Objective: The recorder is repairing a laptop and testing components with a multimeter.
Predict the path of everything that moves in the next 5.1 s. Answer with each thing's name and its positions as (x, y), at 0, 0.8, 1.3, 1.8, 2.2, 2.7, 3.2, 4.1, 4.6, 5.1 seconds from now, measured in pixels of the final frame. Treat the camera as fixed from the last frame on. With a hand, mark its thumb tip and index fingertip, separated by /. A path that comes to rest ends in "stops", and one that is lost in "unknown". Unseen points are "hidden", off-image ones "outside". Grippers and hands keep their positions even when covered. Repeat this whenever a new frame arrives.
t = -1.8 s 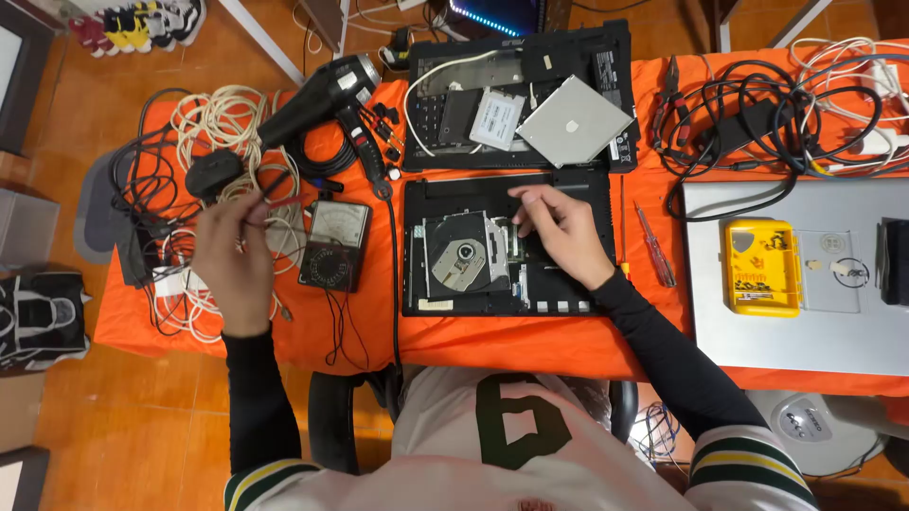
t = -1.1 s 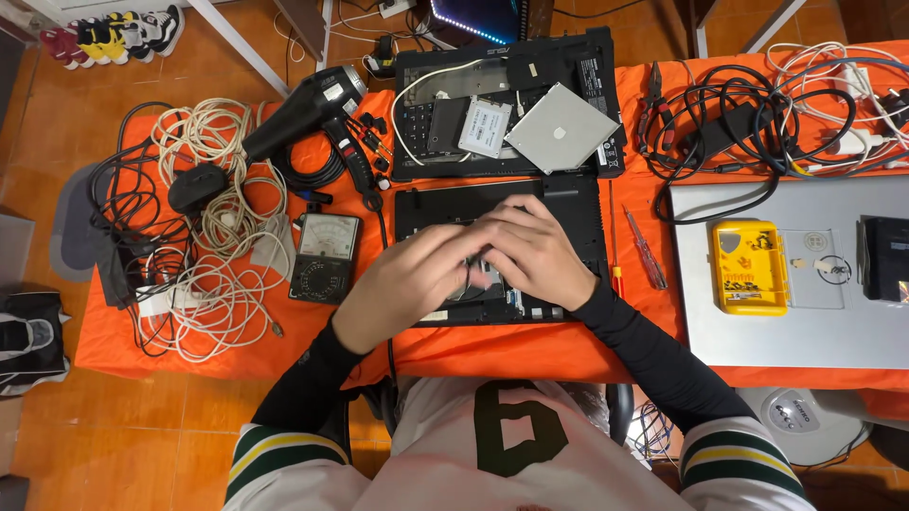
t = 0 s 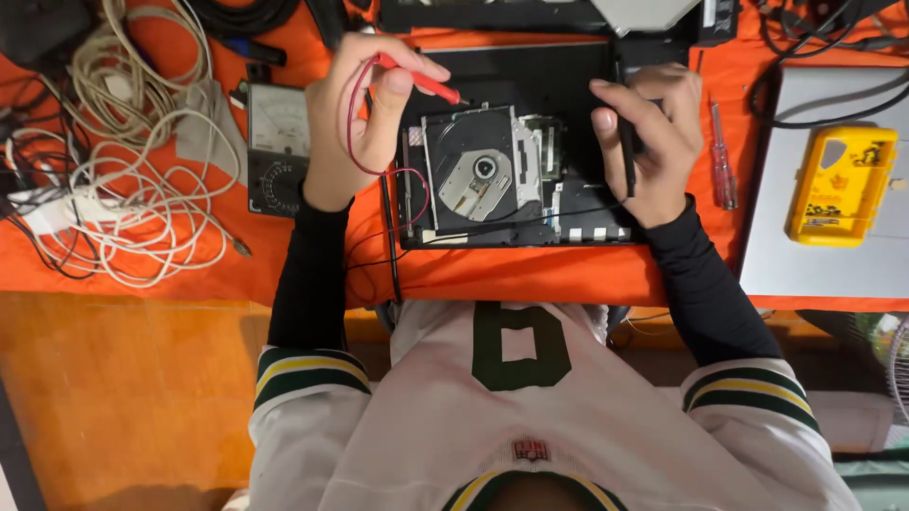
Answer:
red multimeter probe: (422, 80) (429, 97) (426, 95) (430, 68) (441, 75) (452, 80) (456, 73) (452, 69) (456, 76) (449, 79)
black multimeter probe: (625, 131) (555, 209) (584, 183) (637, 147) (620, 142) (618, 144) (614, 141) (615, 140) (617, 146) (625, 133)
open optical drive with exposed spindle: (480, 169) (487, 163) (483, 140) stops
left hand: (403, 73)/(406, 60) (406, 81)/(419, 66) (406, 84)/(415, 66) (413, 65)/(417, 53) (456, 74)/(464, 65) (466, 80)/(472, 64) (475, 76)/(472, 29) (466, 69)/(475, 28) (469, 74)/(479, 39) (463, 73)/(468, 41)
right hand: (589, 109)/(595, 89) (520, 229)/(515, 199) (547, 178)/(540, 139) (598, 122)/(595, 110) (581, 130)/(583, 109) (579, 129)/(575, 113) (576, 127)/(572, 113) (580, 130)/(574, 114) (583, 132)/(578, 117) (593, 131)/(603, 120)

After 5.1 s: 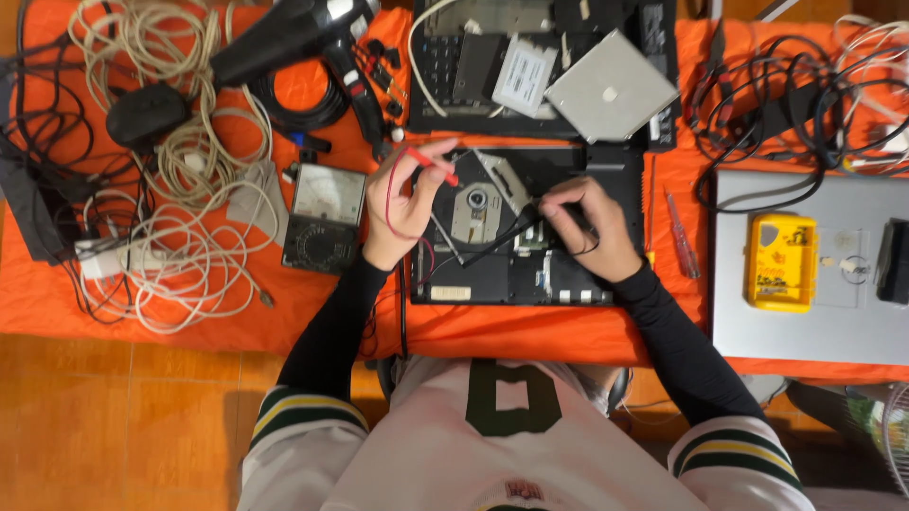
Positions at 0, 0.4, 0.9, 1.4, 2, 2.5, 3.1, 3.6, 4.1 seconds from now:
red multimeter probe: (432, 166) (434, 170) (450, 188) (451, 193) (456, 199) (458, 203) (457, 200) (466, 202) (465, 200)
black multimeter probe: (571, 210) (553, 195) (523, 215) (518, 223) (513, 227) (511, 227) (511, 222) stops
left hand: (443, 163)/(446, 139) (444, 170)/(450, 155) (462, 195)/(463, 189) (464, 202)/(462, 196) (469, 208)/(464, 207) (471, 212)/(464, 210) (469, 211)/(463, 208) (473, 211)/(475, 205) (476, 211)/(475, 206)
right hand: (546, 208)/(553, 199) (535, 191)/(533, 198) (497, 215)/(492, 218) (490, 220)/(486, 228) (483, 225)/(483, 233) (482, 225)/(481, 232) (483, 222)/(479, 227) (493, 223)/(489, 225) (493, 224)/(493, 221)

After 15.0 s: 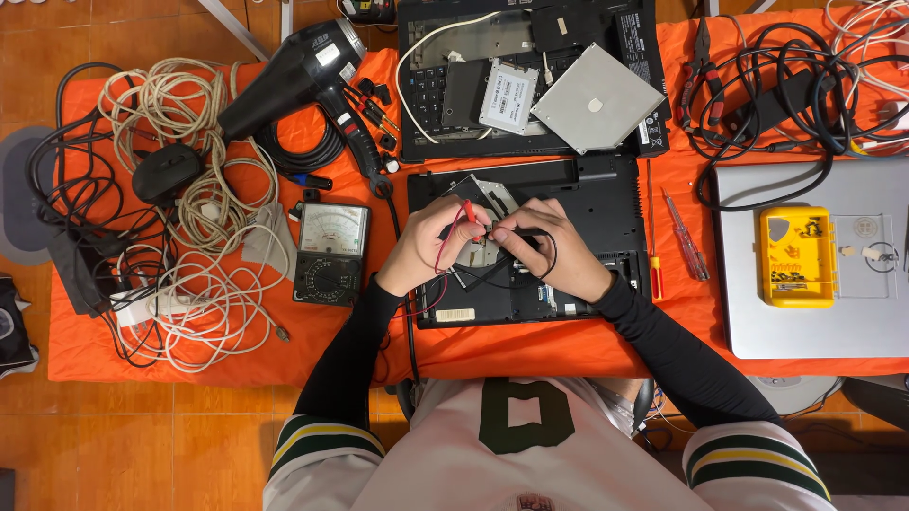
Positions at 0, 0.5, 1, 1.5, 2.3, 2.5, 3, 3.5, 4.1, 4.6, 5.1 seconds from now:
left hand: (483, 226)/(482, 221) (482, 226)/(481, 221) (482, 225)/(482, 221) (483, 225)/(483, 221) (470, 230)/(477, 226) (464, 220)/(463, 216) (470, 229)/(467, 225) (472, 231)/(467, 228) (475, 231)/(472, 226) (474, 226)/(475, 223) (477, 222)/(475, 221)
right hand: (500, 239)/(499, 233) (500, 239)/(499, 234) (499, 240)/(499, 234) (500, 240)/(499, 236) (500, 247)/(499, 244) (503, 240)/(500, 242) (493, 246)/(490, 248) (491, 249)/(489, 249) (495, 249)/(493, 247) (496, 249)/(495, 243) (498, 248)/(496, 239)

